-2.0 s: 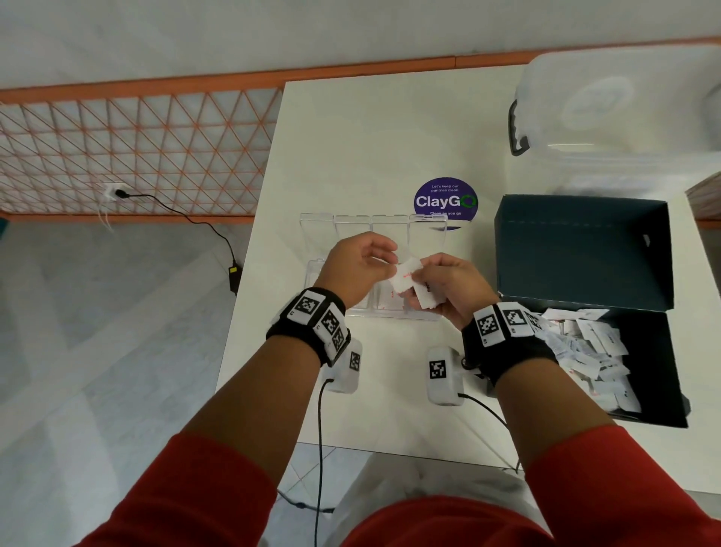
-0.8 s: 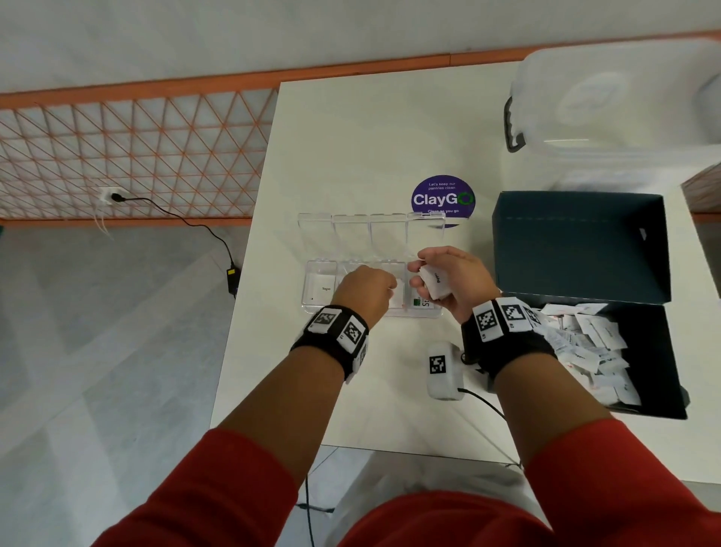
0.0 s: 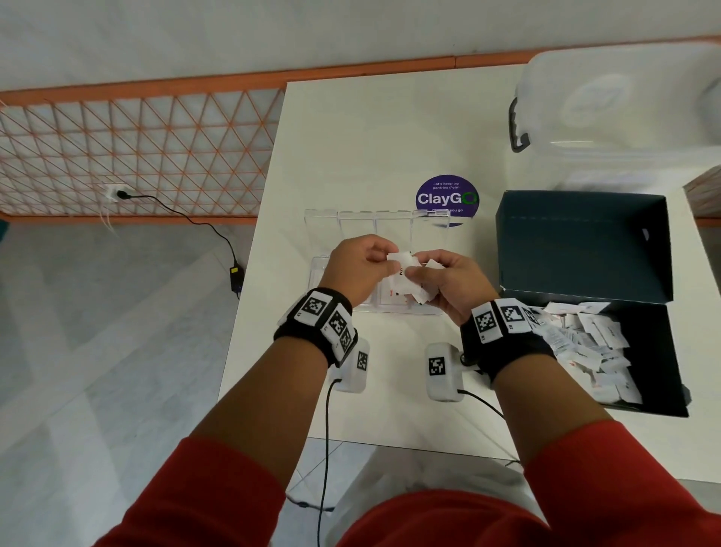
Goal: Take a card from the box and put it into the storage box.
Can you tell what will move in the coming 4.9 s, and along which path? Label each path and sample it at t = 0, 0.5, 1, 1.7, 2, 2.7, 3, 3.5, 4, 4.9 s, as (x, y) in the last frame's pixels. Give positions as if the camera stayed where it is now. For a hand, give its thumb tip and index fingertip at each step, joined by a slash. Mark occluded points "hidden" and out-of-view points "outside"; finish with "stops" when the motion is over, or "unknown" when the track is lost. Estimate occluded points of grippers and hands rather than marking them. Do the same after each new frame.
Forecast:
white packet with black print: (400, 264) (363, 264) (360, 288) (360, 290) (360, 290) hidden hidden hidden hidden hidden
white packet with black print: hidden hidden hidden (385, 258) (374, 260) (360, 285) (359, 287) (359, 291) hidden hidden
white packet with black print: hidden hidden hidden hidden hidden hidden (400, 278) (378, 264) (359, 278) (357, 290)
left hand: (399, 264)/(398, 250) (350, 254)/(357, 246) (353, 276)/(358, 275) (377, 260)/(382, 236) (369, 262)/(372, 251) (360, 283)/(357, 273) (387, 266)/(382, 267) (369, 255)/(370, 249) (351, 270)/(354, 261) (366, 244)/(368, 228)
right hand: (406, 273)/(411, 265) (412, 275)/(416, 264) (412, 271)/(418, 262) (401, 275)/(400, 259) (404, 271)/(400, 260) (421, 281)/(406, 262) (403, 278)/(400, 265) (394, 278)/(399, 267) (419, 286)/(418, 262) (384, 285)/(387, 272)

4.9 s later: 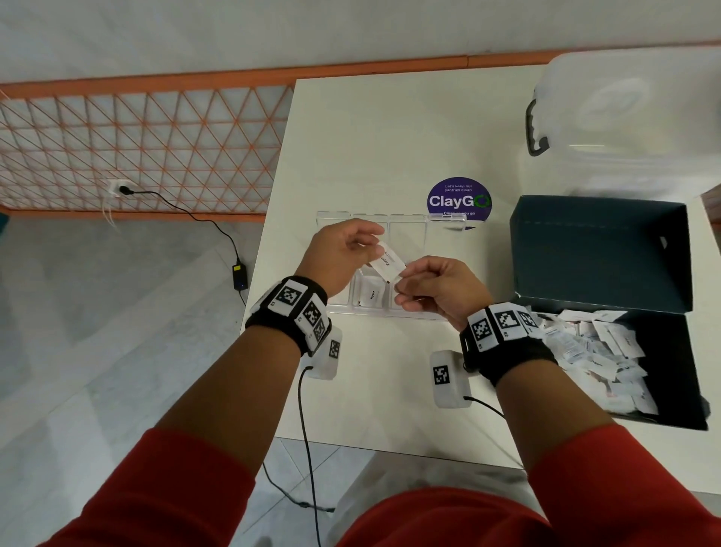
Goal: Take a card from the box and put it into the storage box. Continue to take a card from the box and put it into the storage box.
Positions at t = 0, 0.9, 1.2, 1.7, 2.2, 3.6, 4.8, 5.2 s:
large bunch of white packets: hidden hidden hidden hidden hidden (530, 312) (419, 267) (426, 271)
white packet with black print: (386, 262) (372, 292) (374, 292) (376, 293) (376, 293) (376, 293) hidden hidden
left hand: (381, 248)/(383, 231) (364, 271)/(373, 272) (409, 287)/(420, 286) (532, 410)/(525, 327) (531, 409)/(520, 326) (556, 345)/(523, 249) (409, 250)/(387, 229) (391, 234)/(392, 224)
right hand: (398, 290)/(401, 277) (447, 277)/(443, 269) (469, 258)/(468, 256) (560, 341)/(551, 330) (559, 392)/(536, 348) (502, 296)/(486, 284) (410, 253)/(409, 228) (412, 262)/(410, 236)

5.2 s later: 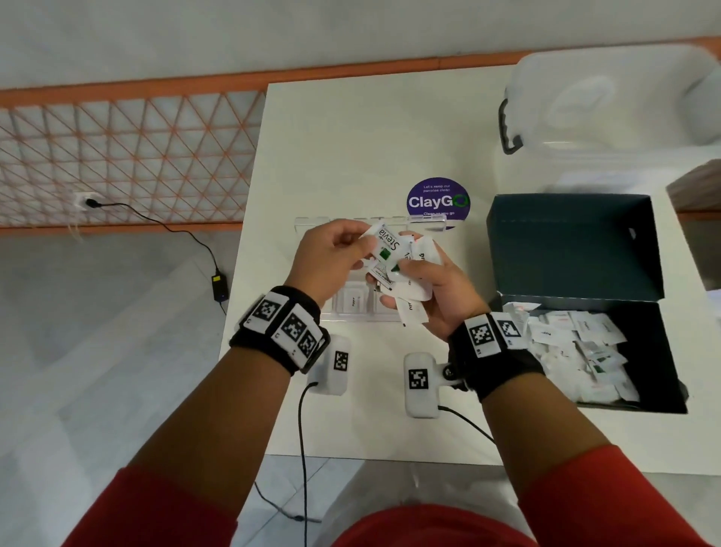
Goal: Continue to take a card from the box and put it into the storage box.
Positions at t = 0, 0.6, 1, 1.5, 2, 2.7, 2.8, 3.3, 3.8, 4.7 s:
large bunch of white packets: (409, 274) (481, 239) (468, 248) (425, 262) (428, 269) (487, 261) (488, 262) (463, 261) (460, 265) (501, 264)
white and green Stevia packet: (384, 245) (420, 283) (424, 294) hidden hidden hidden hidden hidden hidden hidden
white and green Stevia packet: hidden (480, 217) (465, 227) (408, 246) (384, 252) (429, 291) (428, 293) (429, 294) (429, 294) hidden
white and green Stevia packet: hidden hidden hidden hidden hidden (471, 248) (472, 248) (441, 250) (424, 257) (431, 292)
left hand: (371, 238)/(372, 228) (417, 265)/(419, 260) (420, 277)/(423, 279) (404, 234)/(391, 232) (373, 240)/(372, 237) (419, 286)/(421, 279) (422, 286)/(422, 276) (444, 258)/(432, 238) (407, 259)/(420, 252) (426, 286)/(433, 276)
right hand: (394, 266)/(391, 239) (473, 229)/(463, 201) (459, 239)/(453, 213) (403, 258)/(403, 230) (415, 254)/(414, 240) (477, 244)/(476, 229) (478, 244)/(478, 229) (444, 245)/(443, 233) (436, 254)/(445, 239) (477, 254)/(490, 238)

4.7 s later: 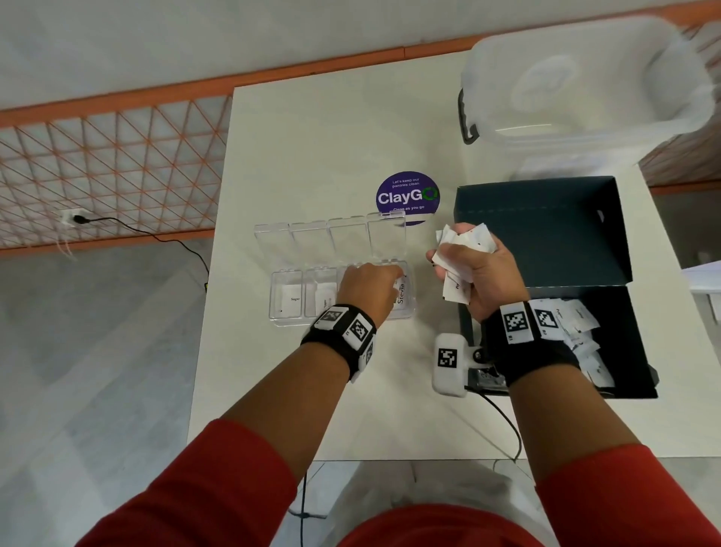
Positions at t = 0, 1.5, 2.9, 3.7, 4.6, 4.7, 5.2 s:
large bunch of white packets: (461, 258) (386, 266) (326, 289) (384, 275) (404, 271) (399, 270) (389, 273)
white packet with red print: hidden hidden hidden (317, 255) (357, 300) stops
left hand: (394, 284)/(402, 274) (332, 279)/(338, 270) (316, 291)/(303, 262) (301, 250)/(300, 241) (360, 262)/(360, 270) (363, 247)/(359, 262) (352, 269)/(347, 249)
right hand: (437, 250)/(449, 232) (362, 269)/(366, 248) (308, 283)/(299, 270) (368, 270)/(363, 263) (399, 254)/(388, 249) (394, 255)/(383, 251) (365, 260)/(360, 261)

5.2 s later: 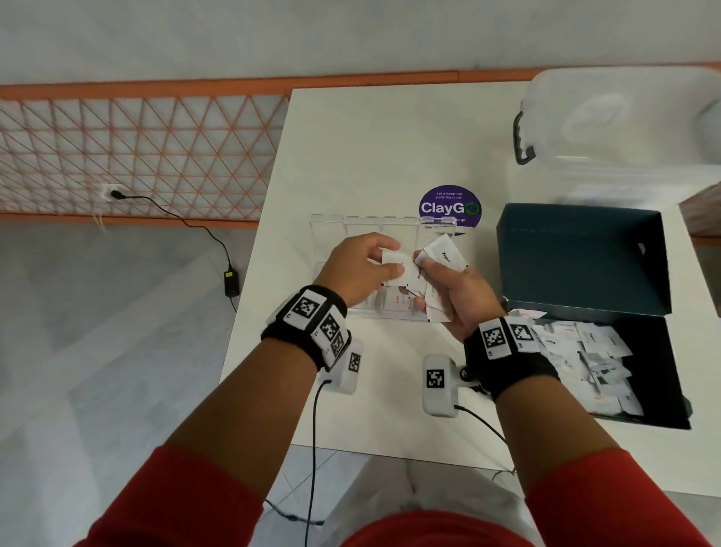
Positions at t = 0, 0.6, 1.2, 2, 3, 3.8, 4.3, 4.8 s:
large bunch of white packets: (437, 274) (436, 277) (421, 282) (421, 286) (426, 287) (431, 293) (471, 289) (471, 288)
white packet with black print: (398, 267) (360, 285) (362, 296) (362, 296) hidden hidden hidden hidden
white packet with black print: hidden hidden hidden (396, 269) (369, 292) (366, 294) hidden hidden
white and green Stevia packet: hidden hidden hidden (427, 264) (425, 263) (410, 250) (439, 264) (441, 278)
left hand: (402, 265)/(399, 246) (355, 274)/(361, 271) (385, 247)/(388, 246) (395, 265)/(400, 245) (361, 278)/(362, 279) (395, 267)/(406, 243) (425, 270)/(413, 289) (434, 285)/(430, 285)
right hand: (416, 259)/(410, 259) (418, 261)/(414, 264) (401, 270)/(395, 274) (405, 272)/(398, 273) (419, 273)/(404, 269) (419, 274)/(411, 270) (465, 269)/(461, 263) (462, 263)/(457, 257)

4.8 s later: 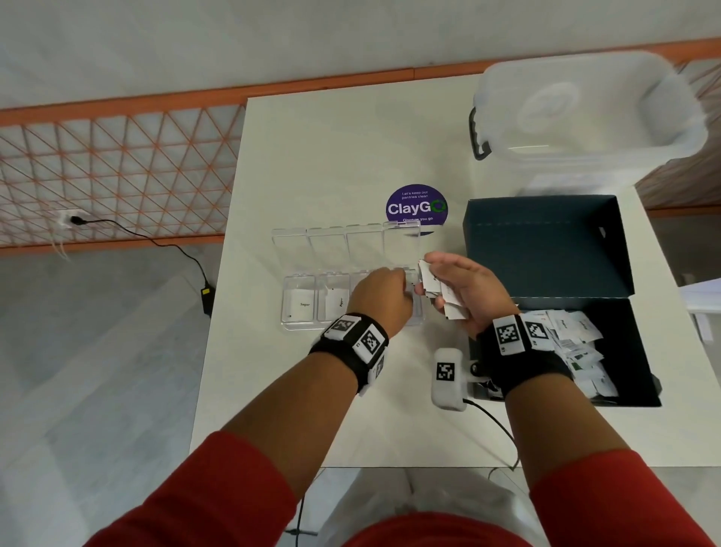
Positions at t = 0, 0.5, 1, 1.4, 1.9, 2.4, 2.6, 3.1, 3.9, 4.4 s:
large bunch of white packets: (440, 290) (441, 286) (438, 287) (404, 289) (396, 289) (398, 289) (395, 289) (383, 298) (385, 295) (391, 279)
white and green Stevia packet: (410, 282) (407, 299) (406, 298) hidden hidden hidden hidden hidden hidden hidden
white packet with black print: hidden hidden (429, 275) (378, 274) (333, 290) (343, 303) (342, 303) hidden hidden hidden
white packet with red print: hidden hidden hidden hidden hidden hidden hidden (372, 274) (355, 268) (353, 258)
left hand: (405, 289)/(401, 289) (400, 299)/(399, 292) (392, 264)/(391, 269) (384, 275)/(381, 255) (325, 277)/(329, 272) (327, 294)/(339, 295) (325, 293)/(340, 290) (367, 277)/(364, 266) (344, 257)/(344, 247) (341, 261)/(340, 238)
right hand: (429, 266)/(423, 260) (431, 262)/(425, 256) (432, 277)/(422, 252) (396, 275)/(390, 260) (385, 276)/(381, 260) (389, 277)/(383, 261) (390, 283)/(381, 262) (374, 289)/(366, 275) (371, 282)/(363, 265) (379, 268)/(371, 252)

